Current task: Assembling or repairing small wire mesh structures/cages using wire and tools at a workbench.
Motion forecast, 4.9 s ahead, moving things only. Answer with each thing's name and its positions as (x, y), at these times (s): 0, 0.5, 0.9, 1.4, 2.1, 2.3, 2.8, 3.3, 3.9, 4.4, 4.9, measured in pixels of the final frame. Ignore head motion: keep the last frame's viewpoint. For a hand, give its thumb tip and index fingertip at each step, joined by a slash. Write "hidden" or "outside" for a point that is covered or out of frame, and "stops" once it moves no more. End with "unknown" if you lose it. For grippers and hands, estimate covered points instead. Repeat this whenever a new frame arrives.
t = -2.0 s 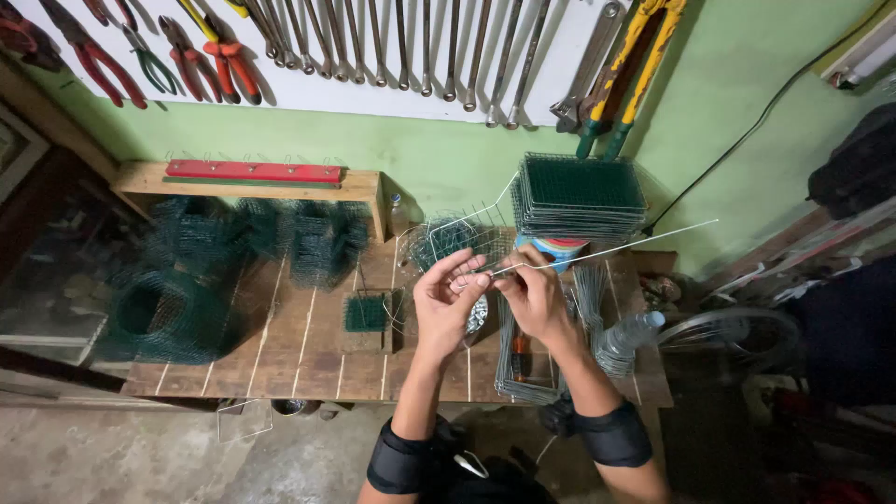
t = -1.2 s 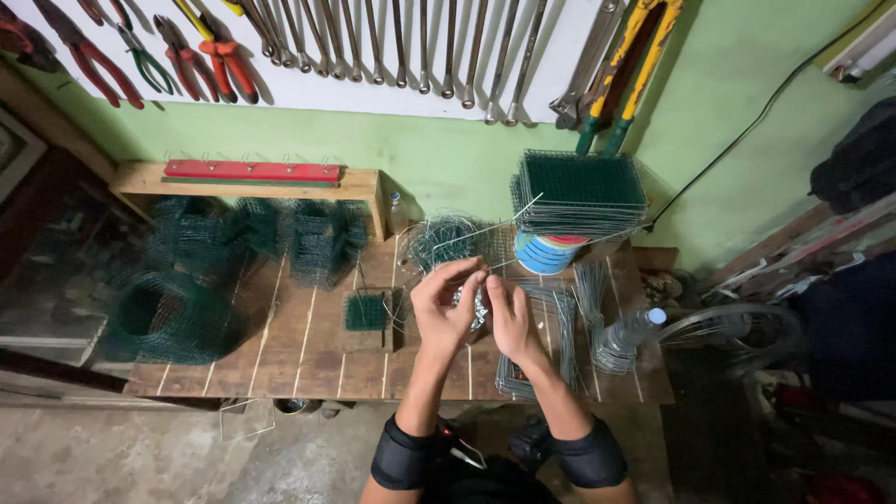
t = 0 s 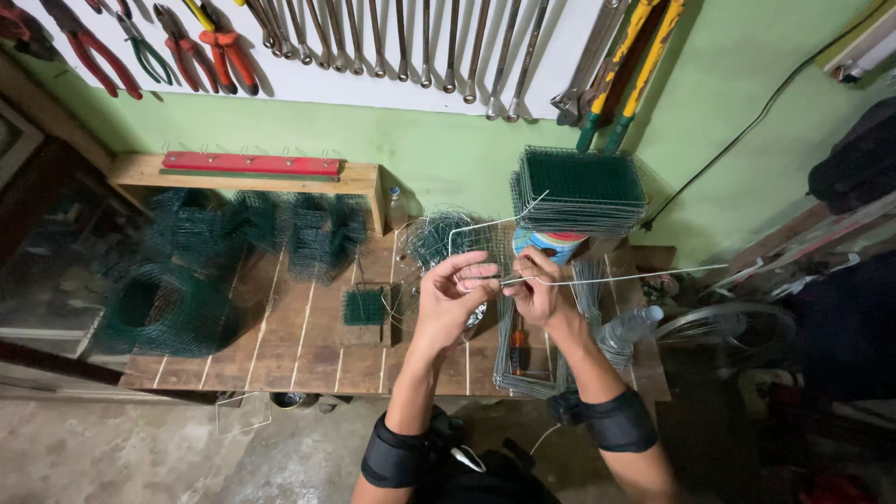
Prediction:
bent wire frame with green mesh: (490, 253) (493, 250) (493, 247) (483, 250) (478, 249) (490, 271) (468, 245) (488, 238) (488, 239) (477, 244) (474, 251)
small red-handled pliers: (521, 276) (518, 277) hidden hidden (538, 278) (538, 265) (540, 261) (543, 266) (543, 272) (533, 276) (522, 280)
left hand: (491, 286)/(486, 256) (496, 278)/(490, 256) (498, 275)/(496, 260) (492, 276)/(486, 253) (477, 274)/(461, 249) (463, 270)/(460, 255) (462, 266)/(452, 252) (486, 278)/(478, 242) (488, 282)/(478, 245) (480, 274)/(467, 247) (479, 288)/(483, 259)
right hand: (504, 292)/(521, 278) (508, 278)/(513, 268) (508, 273)/(503, 269) (502, 279)/(493, 285) (514, 268)/(505, 274) (518, 265)/(517, 270) (526, 259)/(516, 256) (521, 256)/(518, 269) (520, 260)/(518, 273) (510, 265)/(505, 277) (507, 268)/(504, 280)

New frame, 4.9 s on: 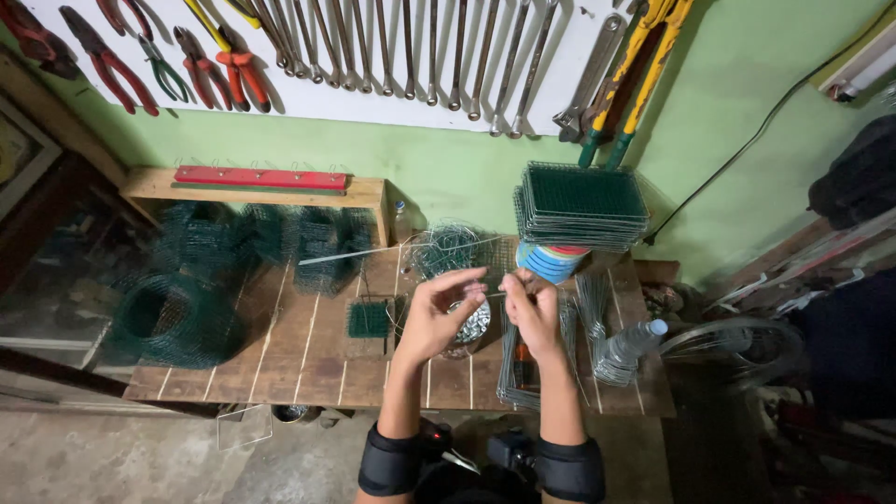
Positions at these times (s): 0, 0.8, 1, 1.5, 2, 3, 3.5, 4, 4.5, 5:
bent wire frame with green mesh: (476, 263) (467, 242) (466, 242) (473, 242) (468, 234) (466, 237) (465, 231) (464, 248) (463, 269) (458, 260)
small red-handled pliers: (524, 291) hidden hidden hidden hidden (489, 256) (488, 258) (487, 260) (480, 275) (480, 274)
left hand: (481, 299)/(485, 271) (470, 281)/(461, 247) (472, 280)/(463, 247) (475, 275)/(474, 250) (464, 270)/(460, 237) (455, 270)/(456, 237) (455, 259)/(455, 231) (445, 284)/(436, 235) (440, 304)/(439, 247) (440, 297)/(432, 246)
right hand: (508, 280)/(506, 292) (486, 285)/(477, 286) (487, 284)/(476, 287) (487, 276)/(474, 289) (478, 273)/(477, 280) (464, 275)/(474, 257) (472, 270)/(471, 269) (462, 291)/(469, 258) (465, 308)/(470, 275) (454, 303)/(475, 277)

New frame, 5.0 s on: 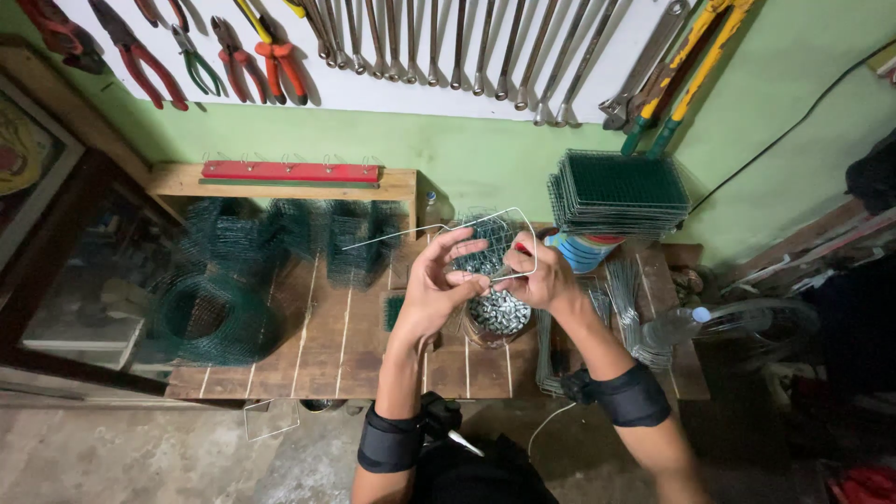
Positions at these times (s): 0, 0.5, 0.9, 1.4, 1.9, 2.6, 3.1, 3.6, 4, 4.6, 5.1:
bent wire frame with green mesh: (496, 245) (496, 245) (493, 244) (529, 236) (524, 241) (515, 239) (508, 240) (503, 237) (505, 240) stops
small red-handled pliers: (517, 259) (511, 271) (554, 269) (564, 275) (556, 279) (545, 278) (541, 278) (539, 277) (543, 276) (537, 285) (538, 283)
left hand: (481, 283)/(471, 231) (483, 280)/(459, 223) (478, 275)/(460, 215) (486, 278)/(483, 232) (491, 270)/(492, 245) (481, 266)/(475, 262) (477, 266)/(466, 264) (470, 260)/(457, 265) (480, 273)/(471, 265) (481, 267)/(454, 268) (479, 271)/(456, 246)
right hand: (492, 288)/(509, 262) (492, 284)/(503, 269) (539, 266)/(535, 266) (563, 250)/(548, 266) (554, 252)/(545, 271) (539, 255)/(530, 271) (534, 255)/(525, 270) (528, 255)/(520, 270) (538, 253)/(527, 271) (532, 260)/(524, 269) (534, 260)/(527, 272)

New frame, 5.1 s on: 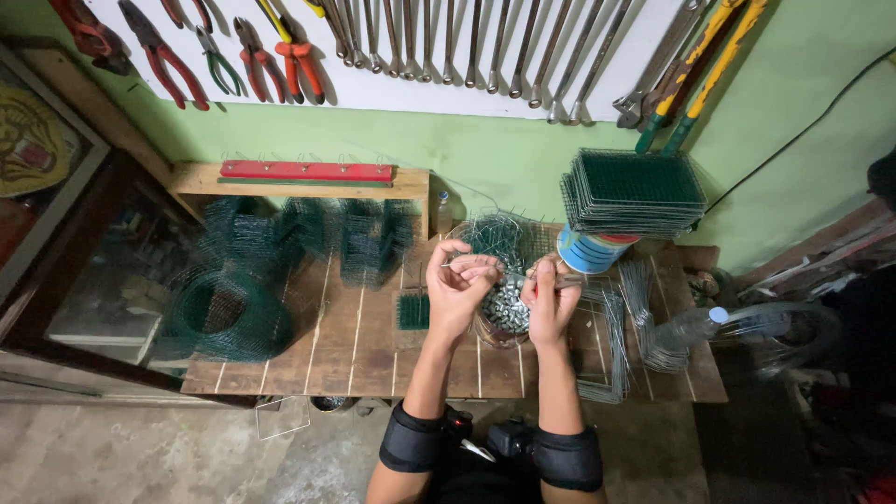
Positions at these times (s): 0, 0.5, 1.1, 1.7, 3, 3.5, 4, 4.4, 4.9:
bent wire frame with green mesh: (512, 245) (511, 244) (511, 237) (507, 239) (505, 230) (500, 232) stops
small red-handled pliers: (550, 284) (549, 283) (551, 283) (542, 283) (536, 287) (531, 282) (526, 286) stops
left hand: (490, 272)/(468, 247) (483, 269)/(462, 260) (485, 264)/(435, 219) (497, 280)/(492, 251) (502, 279)/(499, 250) (495, 271)/(491, 255) (490, 276)/(488, 250) (482, 267)/(480, 253) (483, 269)/(478, 248)
right hand: (546, 261)/(539, 273) (538, 264)/(529, 275) (553, 258)/(539, 274) (536, 260)/(525, 278) (527, 262)/(520, 275) (513, 264)/(513, 289) (511, 269)/(507, 292) (507, 270)/(509, 301) (505, 273)/(511, 298)

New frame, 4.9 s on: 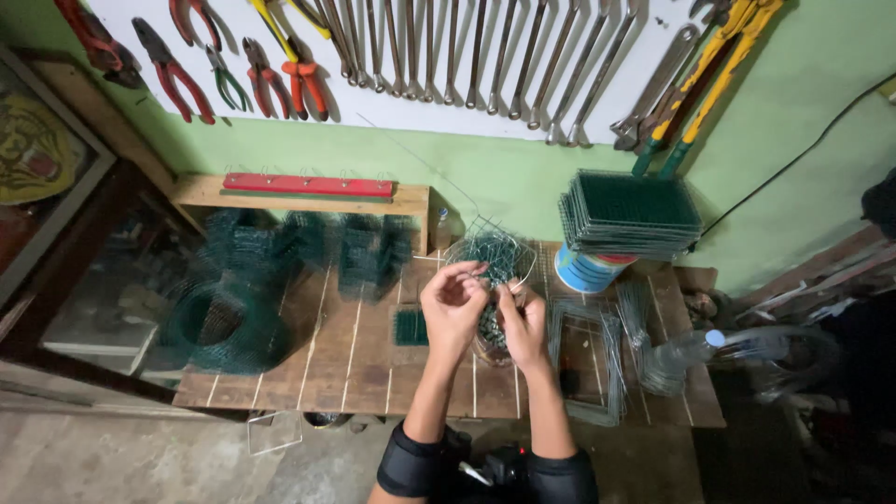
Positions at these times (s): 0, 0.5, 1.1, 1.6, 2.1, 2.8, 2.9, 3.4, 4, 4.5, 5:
bent wire frame with green mesh: (497, 252) (514, 263) (549, 255) (542, 259) (542, 259) (534, 262) (536, 261) (546, 260) (542, 261) (533, 265) (526, 264)
small red-handled pliers: (517, 301) (558, 289) (594, 297) (591, 309) (591, 310) (588, 311) (588, 310) (598, 308) (593, 308) (590, 309) (583, 311)
left hand: (481, 285)/(476, 264) (471, 275)/(476, 250) (535, 290)/(528, 258) (526, 286)/(517, 265) (519, 289)/(517, 270) (517, 284)/(512, 273) (518, 284)/(516, 270) (546, 300)/(536, 262) (544, 294)/(533, 263) (554, 300)/(545, 265) (548, 296)/(538, 269)
right hand: (503, 289)/(508, 314) (545, 275)/(531, 277) (592, 274)/(582, 293) (589, 286)/(572, 294) (587, 287)/(569, 296) (580, 287)/(565, 297) (581, 286)/(565, 295) (596, 284)/(579, 295) (590, 287)/(573, 293) (582, 286)/(570, 294) (575, 289)/(566, 295)

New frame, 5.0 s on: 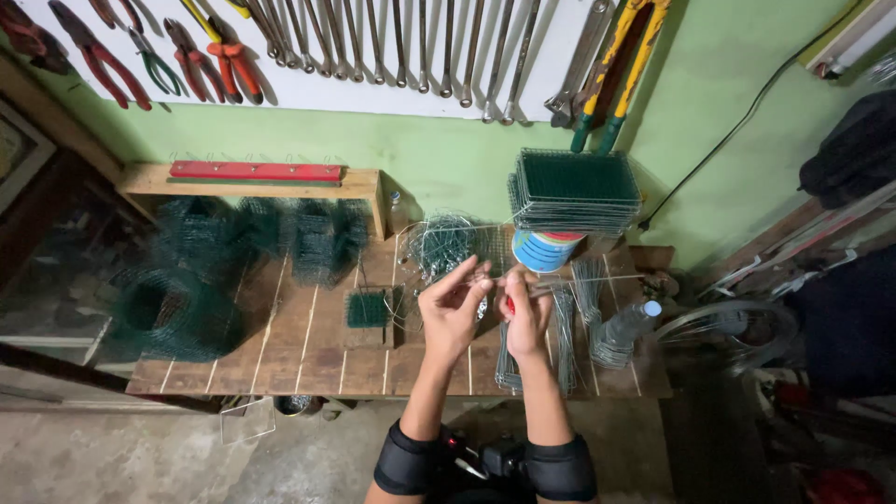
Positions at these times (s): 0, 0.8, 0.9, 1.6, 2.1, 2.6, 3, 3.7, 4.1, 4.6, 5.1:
small red-handled pliers: (524, 298) (516, 300) (517, 299) (513, 297) (511, 296) (512, 298) (512, 299) (530, 293) (534, 303) (555, 292) (511, 304)
left hand: (486, 284)/(477, 257) (476, 279)/(473, 261) (476, 278)/(473, 260) (481, 279)/(467, 250) (472, 274)/(463, 254) (471, 274)/(469, 253) (473, 274)/(469, 252) (448, 265)/(443, 240) (465, 277)/(450, 240) (446, 270)/(430, 271) (448, 277)/(431, 278)
right hand: (515, 276)/(507, 282) (506, 277)/(497, 285) (505, 275)/(496, 283) (502, 274)/(497, 290) (493, 277)/(490, 298) (500, 275)/(490, 290) (501, 274)/(492, 288) (514, 271)/(511, 266) (520, 275)/(527, 265) (530, 284)/(529, 276) (485, 298)/(483, 295)

